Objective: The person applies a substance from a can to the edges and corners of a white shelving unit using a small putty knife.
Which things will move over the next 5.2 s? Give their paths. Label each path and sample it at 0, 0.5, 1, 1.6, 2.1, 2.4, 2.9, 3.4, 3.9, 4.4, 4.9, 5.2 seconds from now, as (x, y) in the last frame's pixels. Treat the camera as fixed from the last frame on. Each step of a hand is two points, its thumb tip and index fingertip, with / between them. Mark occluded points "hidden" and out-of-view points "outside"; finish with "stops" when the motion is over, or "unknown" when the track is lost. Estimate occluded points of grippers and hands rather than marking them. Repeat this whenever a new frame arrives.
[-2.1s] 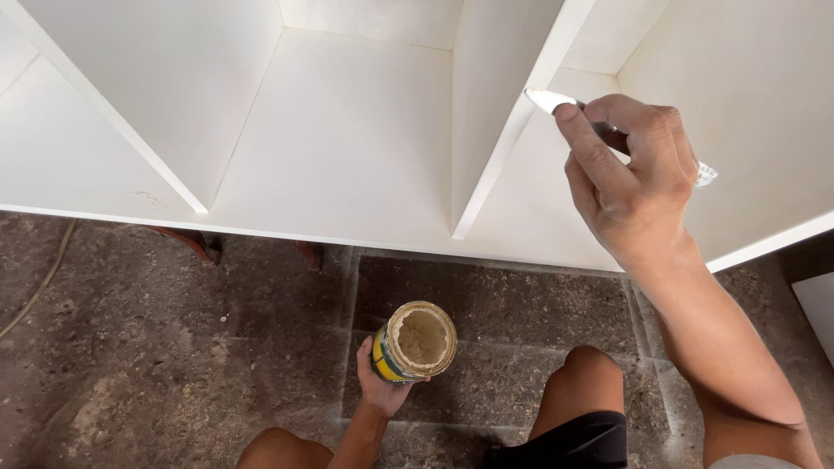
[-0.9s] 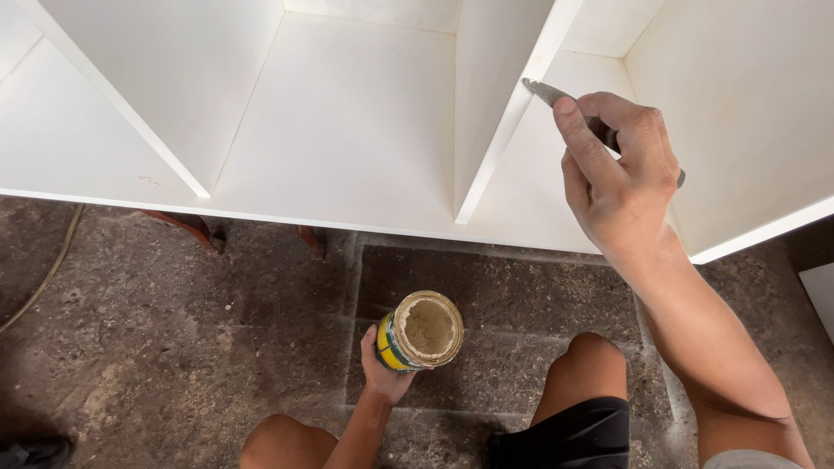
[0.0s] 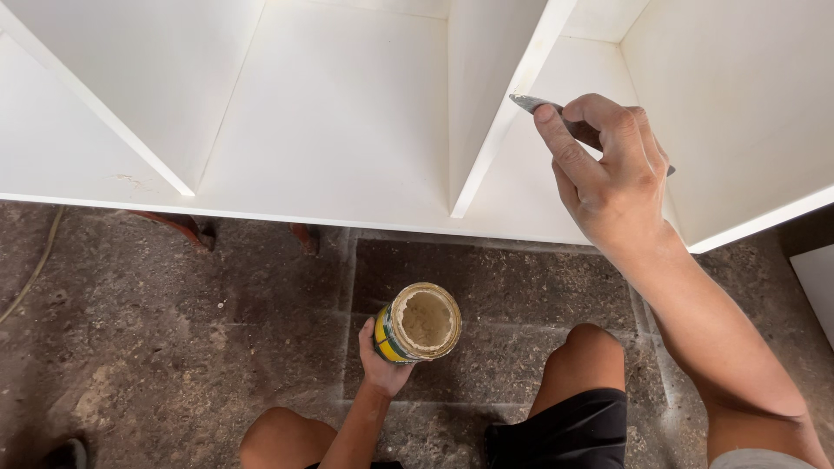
yellow and green putty can: (417, 324) (415, 334) (393, 340) (395, 333) (388, 331) (386, 331) (386, 319) (401, 325) stops
small metal putty knife: (589, 133) (547, 225) (500, 347) (434, 326) (463, 331) (494, 316) (543, 238) (580, 114) (602, 100) (612, 108) stops
left hand: (367, 321)/(405, 310) (358, 322)/(396, 300) (322, 322)/(356, 281) (335, 330)/(362, 288) (321, 330)/(347, 289) (319, 328)/(345, 288) (330, 321)/(357, 287) (348, 323)/(376, 297) stops
right hand: (562, 125)/(539, 110) (534, 229)/(511, 216) (547, 367)/(488, 343) (459, 354)/(445, 326) (474, 341)/(460, 328) (511, 316)/(494, 306) (542, 243)/(530, 229) (580, 118)/(563, 100) (587, 97)/(567, 79) (587, 98)/(554, 75) (583, 108)/(550, 89) (587, 99)/(555, 82)

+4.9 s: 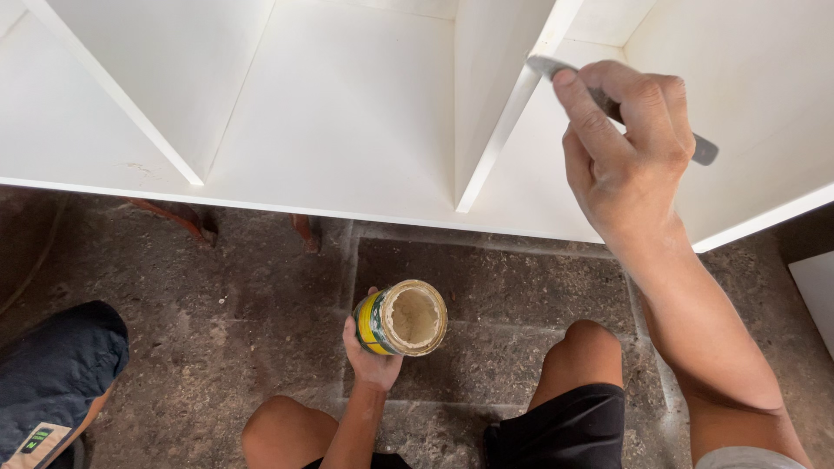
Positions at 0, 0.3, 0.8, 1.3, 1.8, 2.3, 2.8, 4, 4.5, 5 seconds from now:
small metal putty knife: (618, 109) (620, 104) (596, 127) (615, 125) (594, 134) (611, 118) (609, 128) (673, 9) (689, 6) (693, 16)
right hand: (588, 101)/(557, 80) (593, 92)/(562, 74) (581, 130)/(559, 103) (588, 117)/(563, 88) (579, 137)/(543, 113) (590, 114)/(557, 92) (580, 116)/(555, 106) outside (665, 6)/outside (656, 3)/outside

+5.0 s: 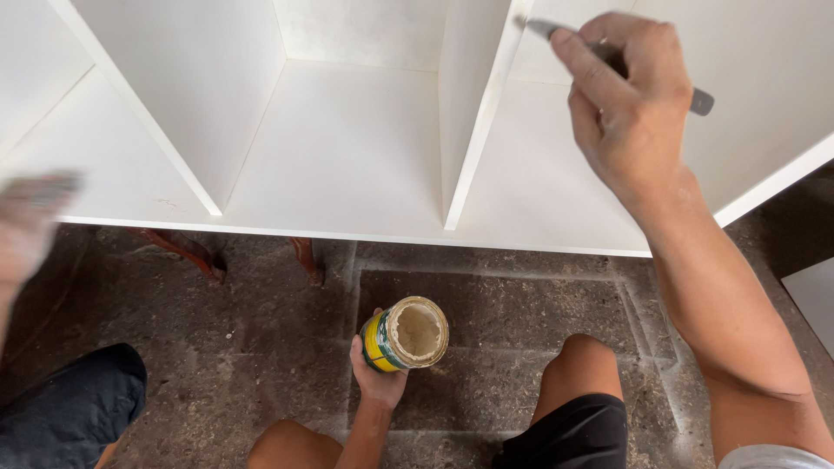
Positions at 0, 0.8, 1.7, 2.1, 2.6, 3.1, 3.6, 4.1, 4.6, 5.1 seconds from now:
small metal putty knife: (611, 60) (615, 48) (633, 14) outside outside outside outside outside outside outside
right hand: (584, 52)/(557, 37) (588, 51)/(558, 29) (602, 12)/(570, 4) outside outside outside outside outside outside outside

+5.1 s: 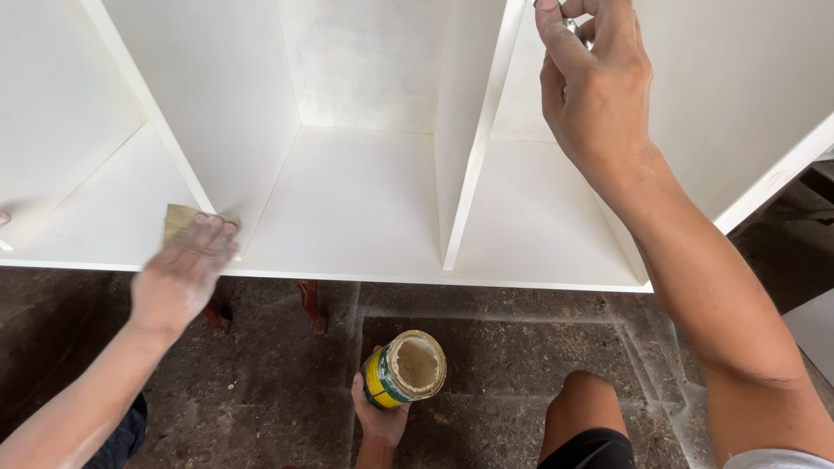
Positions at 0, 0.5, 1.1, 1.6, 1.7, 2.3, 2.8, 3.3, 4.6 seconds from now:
yellow and green putty can: (405, 369) (406, 370) (409, 369) (408, 370) (409, 369) (405, 369) (408, 370) (408, 370) (403, 394)
small metal putty knife: (573, 29) (598, 22) (612, 20) (692, 57) (684, 54) (608, 80) (587, 74) (578, 79) (478, 377)
left hand: (356, 371)/(379, 350) (356, 371)/(380, 350) (360, 371)/(383, 351) (360, 371)/(383, 351) (361, 371)/(384, 351) (357, 372)/(380, 350) (359, 371)/(382, 350) (358, 372)/(382, 350) (347, 386)/(373, 355)
right hand: (571, 43)/(539, 8) (597, 44)/outside (605, 38)/(558, 0) (597, 31)/outside (595, 42)/(554, 6) (592, 88)/(551, 69) (560, 81)/(525, 63) (569, 88)/(532, 70) (509, 389)/(456, 364)

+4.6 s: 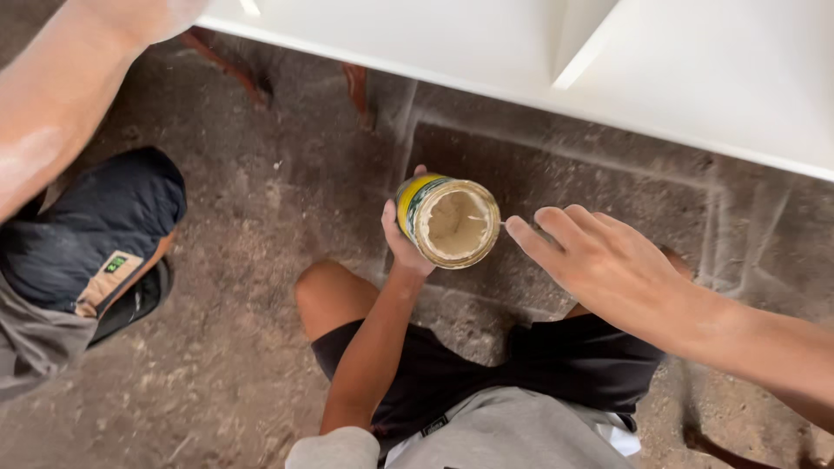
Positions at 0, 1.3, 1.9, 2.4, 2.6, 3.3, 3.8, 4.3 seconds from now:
yellow and green putty can: (447, 220) (441, 227) (442, 229) (433, 218) (437, 219) (439, 206) (461, 199) (456, 198)
small metal putty knife: (547, 238) (491, 230) (468, 219) (525, 228) (546, 227) (803, 92) hidden hidden
left hand: (388, 199)/(422, 171) (386, 207)/(411, 179) (387, 211)/(413, 179) (377, 205)/(405, 174) (378, 205)/(407, 172) (384, 196)/(414, 167) (410, 186)/(439, 167) (404, 185)/(432, 166)
right hand: (580, 259)/(525, 218) (498, 246)/(494, 227) (482, 240)/(478, 223) (540, 226)/(532, 218) (560, 223)/(552, 216) (776, 135)/(783, 103) unknown

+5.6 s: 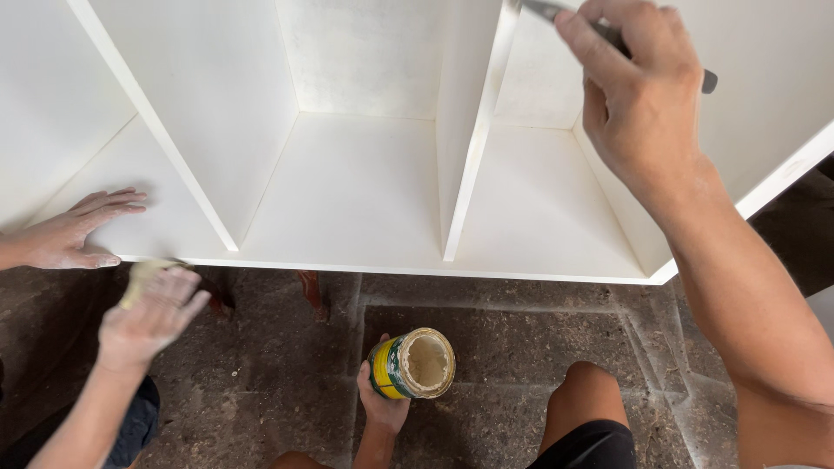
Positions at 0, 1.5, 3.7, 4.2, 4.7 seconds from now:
small metal putty knife: (612, 39) (598, 39) hidden hidden outside

